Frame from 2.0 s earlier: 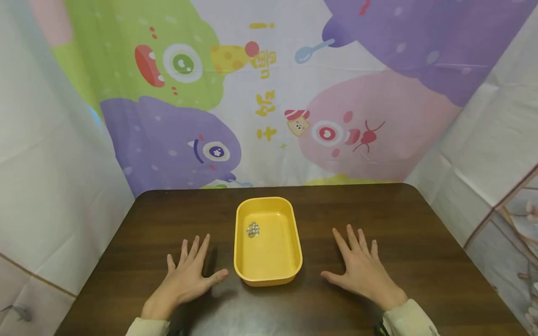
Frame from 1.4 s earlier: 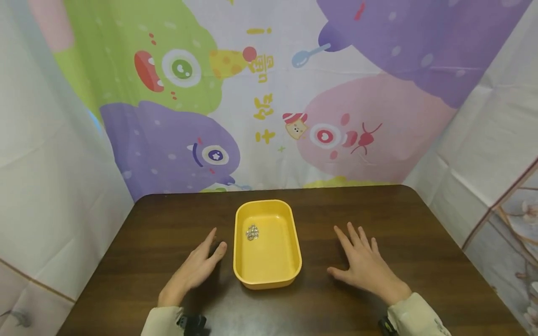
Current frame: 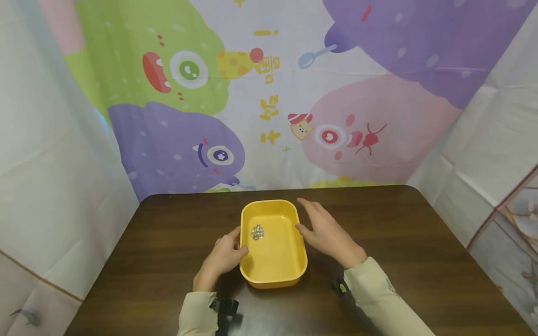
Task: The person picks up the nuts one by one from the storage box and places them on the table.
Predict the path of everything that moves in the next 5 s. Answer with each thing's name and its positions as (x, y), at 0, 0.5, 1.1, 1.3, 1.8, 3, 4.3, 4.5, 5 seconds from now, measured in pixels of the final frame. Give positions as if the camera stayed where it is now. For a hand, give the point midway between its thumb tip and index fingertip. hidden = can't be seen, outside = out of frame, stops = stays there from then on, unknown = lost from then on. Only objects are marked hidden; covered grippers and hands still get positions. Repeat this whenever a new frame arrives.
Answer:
right hand: (294, 210) (279, 207) (270, 207) (268, 206) (263, 206) (257, 222) (254, 233) stops

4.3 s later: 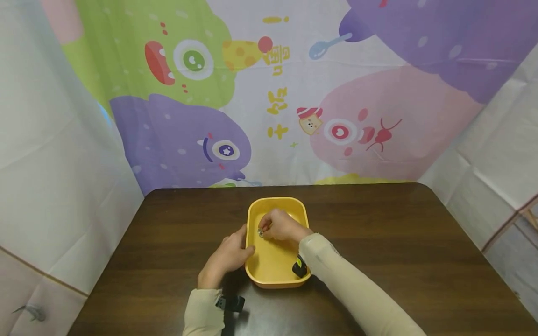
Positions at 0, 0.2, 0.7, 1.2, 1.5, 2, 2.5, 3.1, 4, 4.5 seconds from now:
small silver hex nut: hidden hidden hidden hidden hidden hidden hidden (263, 222) (273, 215) (275, 213)
right hand: (260, 230) (260, 231) (258, 232) (257, 234) (258, 235) (260, 229) (261, 225) (261, 221) (270, 213) (272, 211)

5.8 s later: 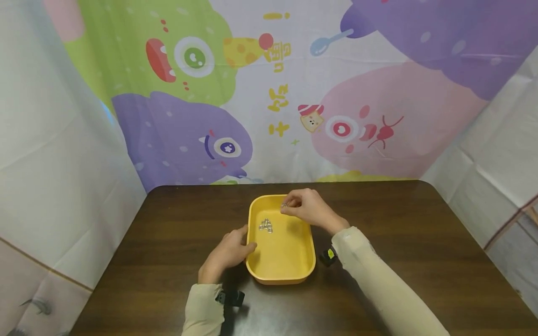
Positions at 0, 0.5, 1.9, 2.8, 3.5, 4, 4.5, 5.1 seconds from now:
small silver hex nut: (282, 207) (291, 205) (318, 205) (325, 206) (331, 216) (335, 222) (335, 226) (335, 228)
right hand: (279, 207) (286, 206) (311, 206) (318, 206) (326, 213) (329, 217) (330, 222) (331, 224)

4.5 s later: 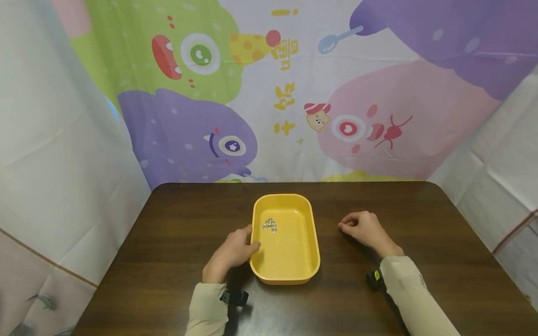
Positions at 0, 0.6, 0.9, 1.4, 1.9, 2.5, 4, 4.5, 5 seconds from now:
right hand: (335, 222) (335, 225) (335, 225) (336, 224) (336, 223) (329, 209) (290, 184) (284, 187) (279, 191)

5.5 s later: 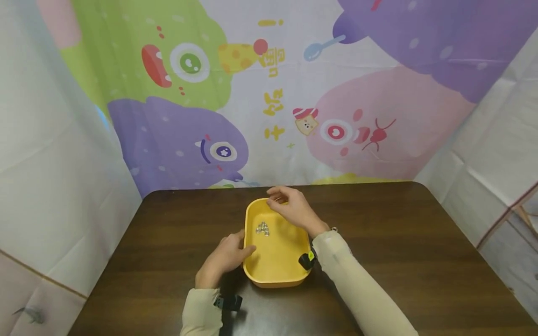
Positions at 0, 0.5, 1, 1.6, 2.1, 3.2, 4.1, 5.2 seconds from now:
right hand: (264, 196) (262, 199) (259, 207) (255, 215) (256, 219) (255, 227) (255, 230) (264, 213)

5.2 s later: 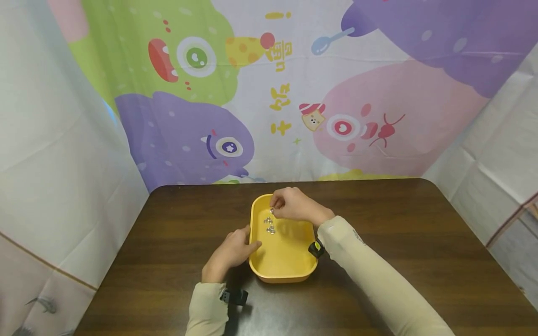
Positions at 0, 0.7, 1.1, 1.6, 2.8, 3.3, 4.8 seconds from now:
small silver hex nut: (272, 210) (296, 198) (313, 198) (331, 202) (346, 221) (346, 225) (345, 226)
right hand: (270, 209) (291, 198) (307, 196) (324, 200) (340, 219) (340, 223) (337, 210)

